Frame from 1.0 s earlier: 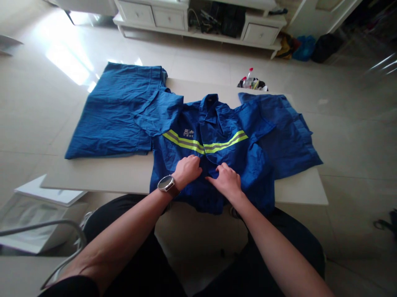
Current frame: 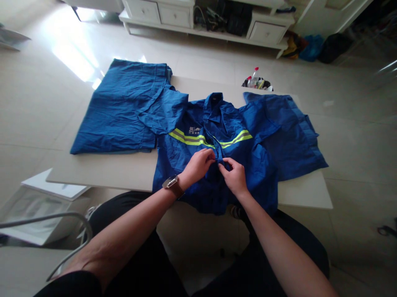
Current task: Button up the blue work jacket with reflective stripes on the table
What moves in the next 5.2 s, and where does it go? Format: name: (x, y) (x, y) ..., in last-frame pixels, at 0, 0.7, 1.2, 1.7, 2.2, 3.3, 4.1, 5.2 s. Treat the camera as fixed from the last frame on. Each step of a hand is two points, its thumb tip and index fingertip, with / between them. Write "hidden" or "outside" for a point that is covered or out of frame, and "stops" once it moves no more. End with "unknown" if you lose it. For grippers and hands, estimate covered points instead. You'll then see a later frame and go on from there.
blue work jacket with reflective stripes: (215, 148) (215, 148) (216, 148) (216, 149) (217, 150) (217, 160) stops
left hand: (213, 161)/(215, 161) (212, 164)/(218, 158) (217, 164)/(215, 156) (216, 167)/(217, 158) (216, 173)/(221, 167) (203, 165)/(205, 162) (208, 158)/(211, 157) (215, 157)/(218, 158)
right hand: (220, 164)/(218, 162) (219, 164)/(216, 163) (219, 164)/(217, 166) (218, 161)/(220, 165) (231, 163)/(223, 160) (231, 166)/(223, 161) (226, 164)/(222, 158) (224, 159)/(220, 157)

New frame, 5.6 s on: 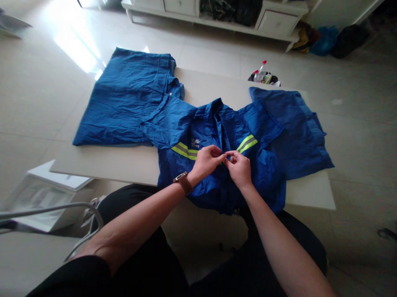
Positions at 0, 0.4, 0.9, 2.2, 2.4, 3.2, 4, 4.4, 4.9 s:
left hand: (225, 155)/(222, 156) (223, 153)/(223, 154) (222, 154)/(224, 154) (220, 154)/(224, 152) (220, 154)/(225, 152) (224, 151)/(222, 153) (225, 157)/(224, 150) (215, 148)/(217, 143) (162, 131)/(155, 124)
right hand: (224, 157)/(223, 156) (225, 156)/(224, 154) (227, 156)/(225, 155) (226, 155)/(224, 154) (226, 155)/(224, 154) (226, 154)/(224, 153) (229, 151)/(230, 154) (253, 144)/(254, 144) (277, 117)/(284, 121)

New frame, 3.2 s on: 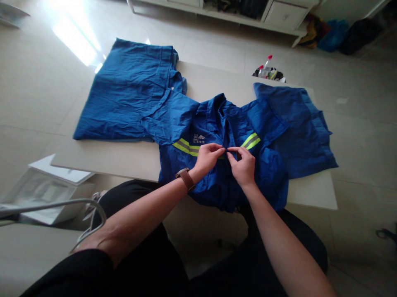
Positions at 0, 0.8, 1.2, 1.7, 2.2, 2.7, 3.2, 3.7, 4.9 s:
blue work jacket with reflective stripes: (223, 156) (224, 156) (225, 156) (226, 157) (230, 159) (228, 163) (225, 169) (228, 167) (228, 167)
left hand: (227, 148)/(224, 150) (228, 155)/(227, 148) (218, 145)/(219, 140) (163, 127)/(156, 119) (171, 129)/(170, 118) (206, 184)/(212, 172) (212, 151)/(212, 152) (216, 138)/(221, 139) (229, 152)/(230, 151)
right hand: (229, 152)/(227, 151) (232, 149)/(232, 151) (257, 142)/(258, 142) (283, 115)/(289, 119) (317, 154)/(335, 155) (234, 140)/(235, 136) (248, 166)/(254, 154) (246, 167)/(238, 164) (244, 154)/(242, 154)

